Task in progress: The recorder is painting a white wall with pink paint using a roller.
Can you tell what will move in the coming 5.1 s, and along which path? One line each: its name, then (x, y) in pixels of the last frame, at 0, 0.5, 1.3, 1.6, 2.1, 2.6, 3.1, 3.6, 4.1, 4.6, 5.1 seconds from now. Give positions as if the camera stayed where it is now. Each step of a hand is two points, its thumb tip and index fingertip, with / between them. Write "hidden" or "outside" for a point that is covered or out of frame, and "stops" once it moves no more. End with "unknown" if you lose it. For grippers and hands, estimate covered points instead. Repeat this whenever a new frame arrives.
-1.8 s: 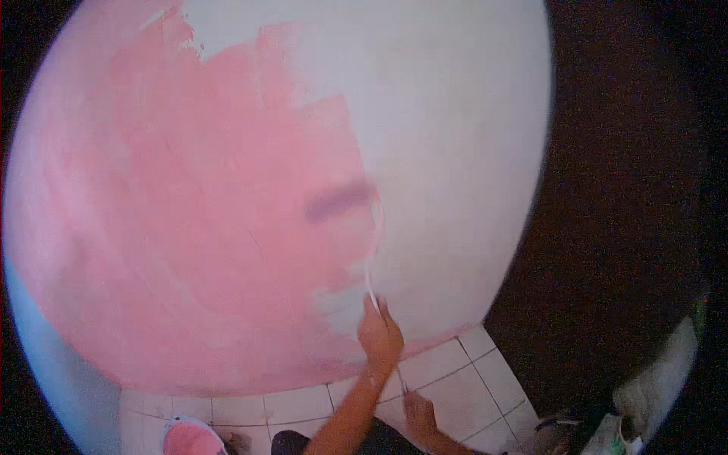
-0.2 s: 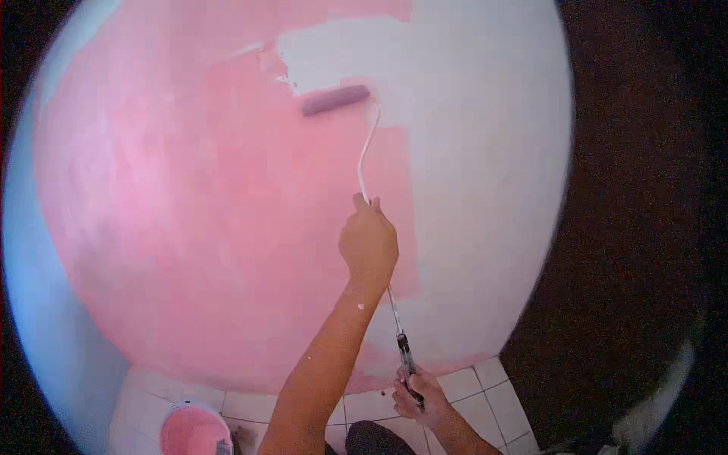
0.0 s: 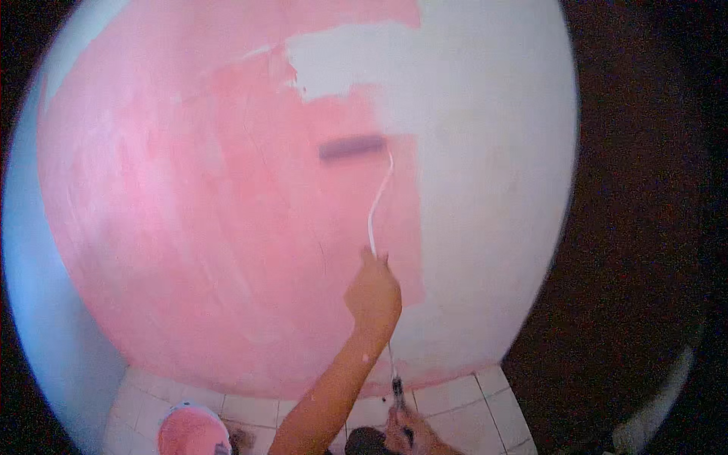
long-handled paint roller: (351, 148) (345, 96) (325, 99) (309, 43) (301, 40) (299, 23) (318, 119) (293, 97) (371, 304) (348, 297) (372, 308)
left hand: (382, 254)/(369, 256) (372, 206)/(358, 211) (361, 189)/(354, 203) (341, 133)/(338, 146) (326, 125)/(330, 148) (316, 116)/(316, 128) (344, 221)/(341, 223) (323, 207)/(316, 206) (405, 377)/(398, 373) (391, 369)/(390, 371) (408, 378)/(405, 377)
right hand: (403, 410)/(394, 417) (383, 379)/(382, 395) (408, 406)/(403, 421) (387, 340)/(374, 360) (343, 343)/(339, 358) (327, 320)/(323, 333) (358, 389)/(355, 404) (340, 375)/(340, 391) outside outside outside

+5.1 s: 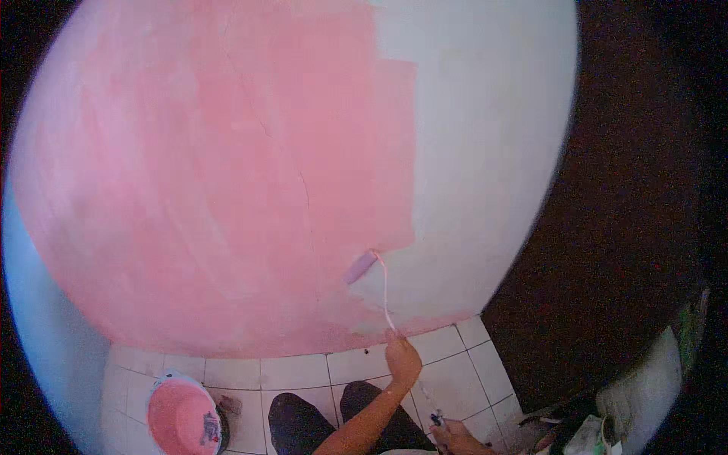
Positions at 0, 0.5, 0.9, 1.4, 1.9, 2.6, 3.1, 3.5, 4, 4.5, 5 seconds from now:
long-handled paint roller: (362, 266) (370, 273) (335, 248) (367, 282) (354, 251) (350, 230) (375, 266) (380, 278) (381, 271) stops
left hand: (399, 336)/(396, 334) (407, 338)/(403, 335) (378, 327)/(378, 330) (394, 347)/(388, 346) (381, 333)/(377, 335) (385, 315)/(378, 312) (413, 335)/(405, 333) (409, 342)/(402, 340) (405, 338)/(399, 338) (405, 339)/(398, 337) (406, 333)/(399, 332)
right hand: (434, 428)/(427, 431) (439, 424)/(441, 434) (413, 416)/(416, 431) (415, 433)/(418, 451) (395, 436)/(396, 447) (399, 421)/(405, 432) (431, 413)/(434, 422) (426, 416)/(426, 425) (411, 412)/(410, 418) (408, 409)/(408, 416) (406, 404)/(405, 412)

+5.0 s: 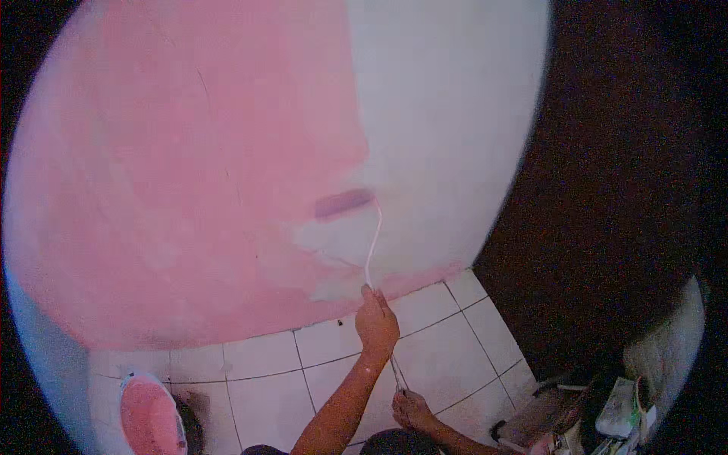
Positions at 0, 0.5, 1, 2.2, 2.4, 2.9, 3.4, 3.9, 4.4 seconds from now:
long-handled paint roller: (344, 204) (349, 218) (291, 222) (294, 222) (321, 242) (281, 201) (345, 256) (336, 239) (332, 198)
left hand: (380, 288)/(371, 288) (384, 304)/(376, 304) (354, 301)/(351, 300) (356, 302)/(354, 300) (364, 316)/(361, 316) (341, 290)/(332, 284) (380, 325)/(373, 323) (369, 318)/(358, 311) (363, 294)/(351, 287)
right hand: (393, 389)/(394, 399) (401, 400)/(402, 408) (396, 395)/(401, 397) (397, 394)/(401, 400) (397, 404)/(402, 412) (386, 389)/(393, 396) (407, 415)/(409, 423) (386, 411)/(390, 416) (374, 393)/(376, 404)

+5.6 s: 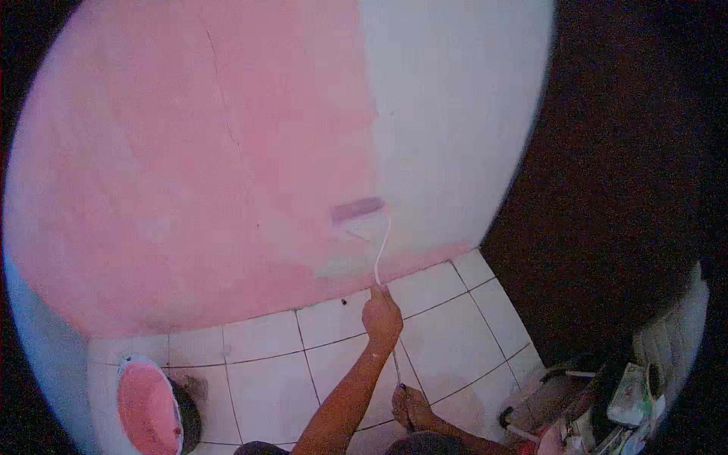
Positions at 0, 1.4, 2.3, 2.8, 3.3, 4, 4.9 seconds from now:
long-handled paint roller: (356, 209) (344, 136) outside outside outside (164, 453) outside
left hand: (387, 286)/(377, 284) (385, 226)/(378, 226) (382, 93)/(381, 102) (386, 82)/(395, 102) outside (238, 445)/(251, 443) (259, 451)/(273, 453)
right hand: (396, 389)/(398, 399) (409, 352)/(410, 371) (402, 286)/(398, 314) (440, 328)/(419, 354) (402, 189)/(398, 225) outside/(377, 441) outside

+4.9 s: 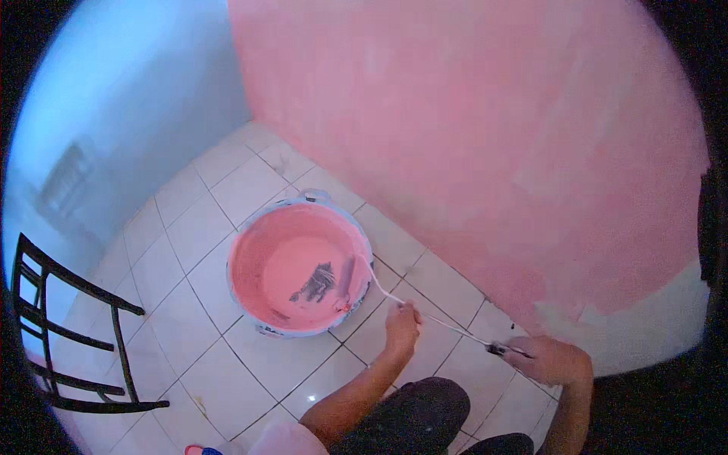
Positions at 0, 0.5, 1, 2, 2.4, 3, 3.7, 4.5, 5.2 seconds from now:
long-handled paint roller: (346, 278) (306, 266) (315, 268) (320, 245) (329, 269) (330, 256) (347, 255) (639, 155) (652, 287)
left hand: (411, 302)/(414, 313) (381, 301)/(384, 303) (395, 308)/(400, 312) (380, 298)/(389, 298) (368, 300)/(377, 307) (382, 298)/(383, 301) (389, 294)/(385, 297) (529, 261)/(527, 263) (625, 320)/(621, 322)
right hand: (509, 363)/(509, 355) (395, 316)/(388, 308) (408, 322)/(403, 314) (403, 319)/(395, 308) (421, 312)/(414, 306) (401, 308)/(406, 315) (409, 313)/(417, 320) (565, 403)/(569, 393) (555, 404)/(555, 401)

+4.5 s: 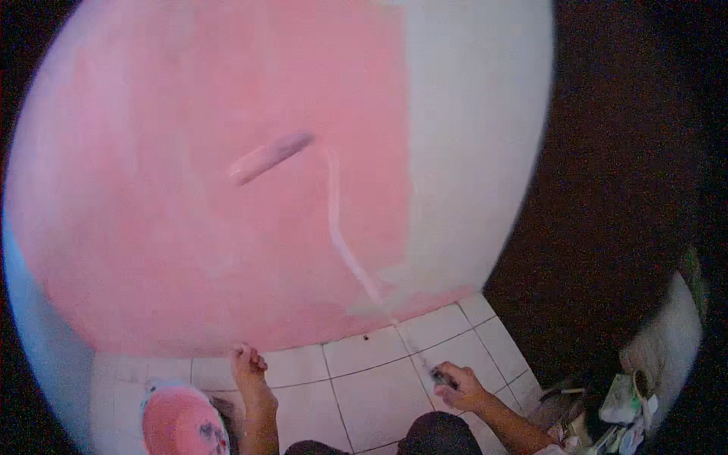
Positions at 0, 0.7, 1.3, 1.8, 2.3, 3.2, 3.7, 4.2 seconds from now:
long-handled paint roller: (272, 158) (441, 197) (425, 52) (412, 204) (416, 211) (409, 269) (441, 104) (449, 183)
left hand: (248, 352)/(247, 355) (402, 284)/(402, 288) (368, 257)/(365, 260) (358, 272)/(356, 276) (357, 277)/(356, 281) (348, 280)/(347, 283) (355, 277)/(355, 280) (343, 285)/(341, 288)
right hand: (431, 392)/(431, 378) (461, 367)/(461, 363) (469, 288)/(476, 264) (449, 366)/(450, 349) (451, 366)/(453, 346) (453, 395)/(455, 379) (450, 316)/(459, 294) (460, 358)/(466, 339)

